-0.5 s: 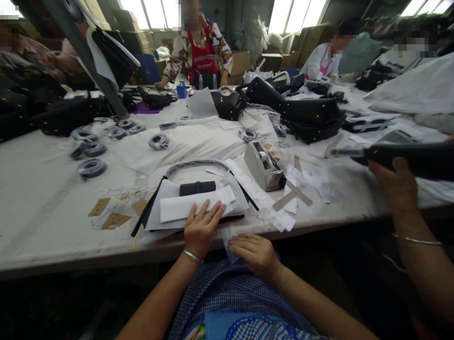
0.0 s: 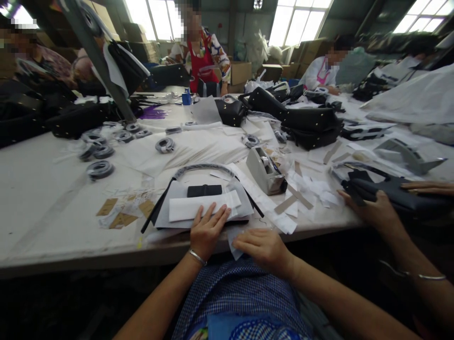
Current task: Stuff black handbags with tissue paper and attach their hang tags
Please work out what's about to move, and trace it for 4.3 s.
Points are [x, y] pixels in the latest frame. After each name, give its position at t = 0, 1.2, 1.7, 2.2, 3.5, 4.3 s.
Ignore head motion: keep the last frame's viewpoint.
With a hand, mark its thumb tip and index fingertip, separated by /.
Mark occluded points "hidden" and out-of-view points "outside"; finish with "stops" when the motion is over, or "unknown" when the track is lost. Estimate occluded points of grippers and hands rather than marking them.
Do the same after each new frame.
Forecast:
white tissue paper strip: [236, 230] [231, 208] [230, 208] [231, 208] [229, 205] [229, 210]
right hand: [241, 245]/[233, 246] [228, 198]/[230, 196] [271, 155]/[270, 158] [273, 155]/[274, 159] [286, 197]/[283, 196] [229, 209]/[229, 206]

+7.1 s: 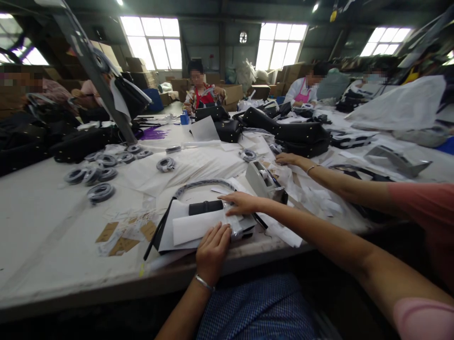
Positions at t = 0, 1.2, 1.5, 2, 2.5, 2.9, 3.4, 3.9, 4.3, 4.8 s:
black handbag wrapped in white paper: [204, 223] [204, 223] [210, 216] [210, 216] [199, 211] [198, 208] [198, 206] [198, 207] [199, 207] [202, 204]
white tissue paper strip: [236, 228] [236, 228] [243, 214] [240, 211] [221, 196] [219, 193] [218, 192] [218, 193] [219, 192] [224, 189]
white tissue paper strip: hidden hidden hidden hidden [250, 201] [250, 201] [247, 196] [245, 196] [244, 196] [233, 219]
left hand: [228, 237]/[233, 229] [228, 238]/[232, 226] [202, 243]/[218, 226] [196, 240]/[206, 226] [193, 241]/[186, 224] [187, 239]/[181, 223] [187, 237]/[181, 221] [186, 237]/[181, 221] [187, 236]/[182, 220] [191, 234]/[188, 218]
right hand: [227, 216]/[218, 198] [237, 241]/[230, 223] [247, 223]/[237, 213] [234, 242]/[234, 233] [218, 231]/[210, 218] [256, 211]/[251, 208] [252, 208]/[249, 209] [250, 204]/[247, 206] [248, 206]/[245, 205] [230, 218]/[226, 210]

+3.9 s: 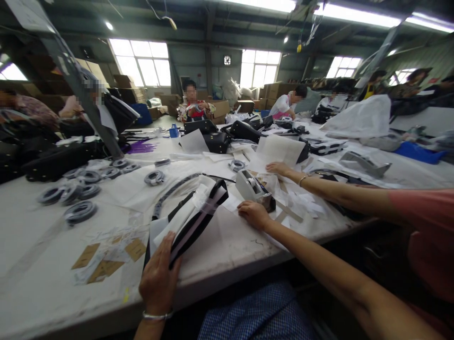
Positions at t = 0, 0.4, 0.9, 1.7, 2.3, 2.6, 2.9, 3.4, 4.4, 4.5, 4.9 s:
black handbag wrapped in white paper: [188, 219] [189, 219] [193, 214] [193, 217] [191, 237] [197, 231] stops
white tissue paper strip: [207, 202] [208, 202] [213, 199] [217, 204] hidden hidden hidden [227, 219] stops
white tissue paper strip: [234, 204] [233, 205] [224, 228] [201, 265] [203, 292] [203, 292] [170, 204] [173, 224] [155, 210] [155, 214] [189, 243]
left hand: [176, 252]/[170, 234] [176, 251]/[171, 234] [181, 248]/[177, 231] [184, 249]/[187, 233] [194, 261]/[205, 244] [195, 261]/[205, 244] [195, 260]/[206, 243] [192, 259]/[202, 242] [192, 260]/[201, 241] [191, 260]/[201, 242] [193, 261]/[189, 249]
right hand: [240, 212]/[237, 214] [238, 214]/[236, 213] [221, 228]/[217, 219] [216, 250]/[207, 246] [184, 208]/[190, 205] [180, 206]/[183, 205] [174, 198]/[176, 199] [180, 219]/[174, 219] [161, 184]/[163, 189] [162, 194]/[164, 199] [199, 251]/[183, 255]

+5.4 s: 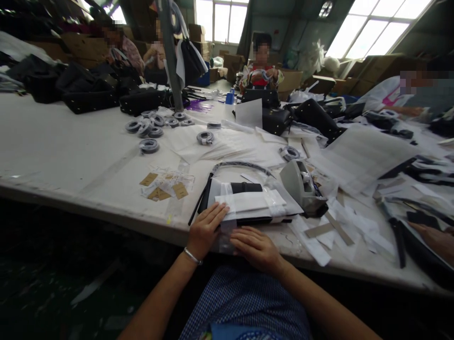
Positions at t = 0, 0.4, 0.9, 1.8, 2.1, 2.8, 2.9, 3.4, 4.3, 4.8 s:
white tissue paper strip: [228, 217] [229, 220] [228, 211] [226, 213] [226, 213] [228, 206] [228, 206] [227, 208] [229, 233] [229, 214]
right hand: [236, 252]/[230, 242] [235, 247]/[226, 247] [239, 236]/[233, 226] [232, 228]/[226, 227] [234, 230]/[226, 227] [231, 192]/[229, 185] [226, 190]/[226, 187] [238, 228]/[229, 221] [236, 264]/[227, 263] [240, 220]/[229, 220]

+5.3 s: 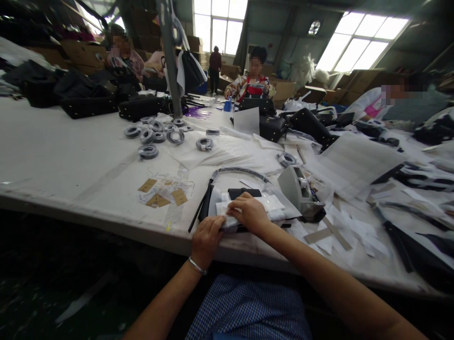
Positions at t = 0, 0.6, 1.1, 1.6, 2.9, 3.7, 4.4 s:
right hand: [228, 211]/[228, 210] [231, 205]/[232, 203] [310, 187]/[310, 193] [322, 184]/[319, 191] [315, 226]/[309, 226] [229, 213]/[229, 210] [228, 213]/[226, 206]

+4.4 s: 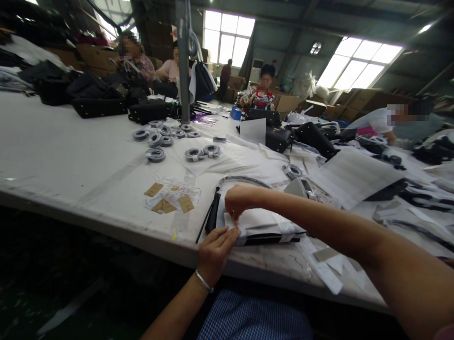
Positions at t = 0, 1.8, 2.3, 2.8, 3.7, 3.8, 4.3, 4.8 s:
black handbag wrapped in white paper: [254, 220] [254, 220] [254, 220] [252, 220] [254, 214] [256, 214] [261, 205] [260, 206]
white tissue paper strip: [286, 228] [286, 228] [286, 228] [289, 235] [297, 216] [300, 220] hidden hidden
white tissue paper strip: [236, 229] [241, 230] [241, 230] [236, 227] [235, 222] [238, 222] [256, 203] hidden
right hand: [236, 224]/[233, 216] [230, 224]/[225, 196] [229, 210]/[224, 198] [277, 210]/[280, 199] [304, 204]/[298, 192] [300, 201]/[289, 184] [302, 183]/[285, 168] [301, 192]/[273, 172]

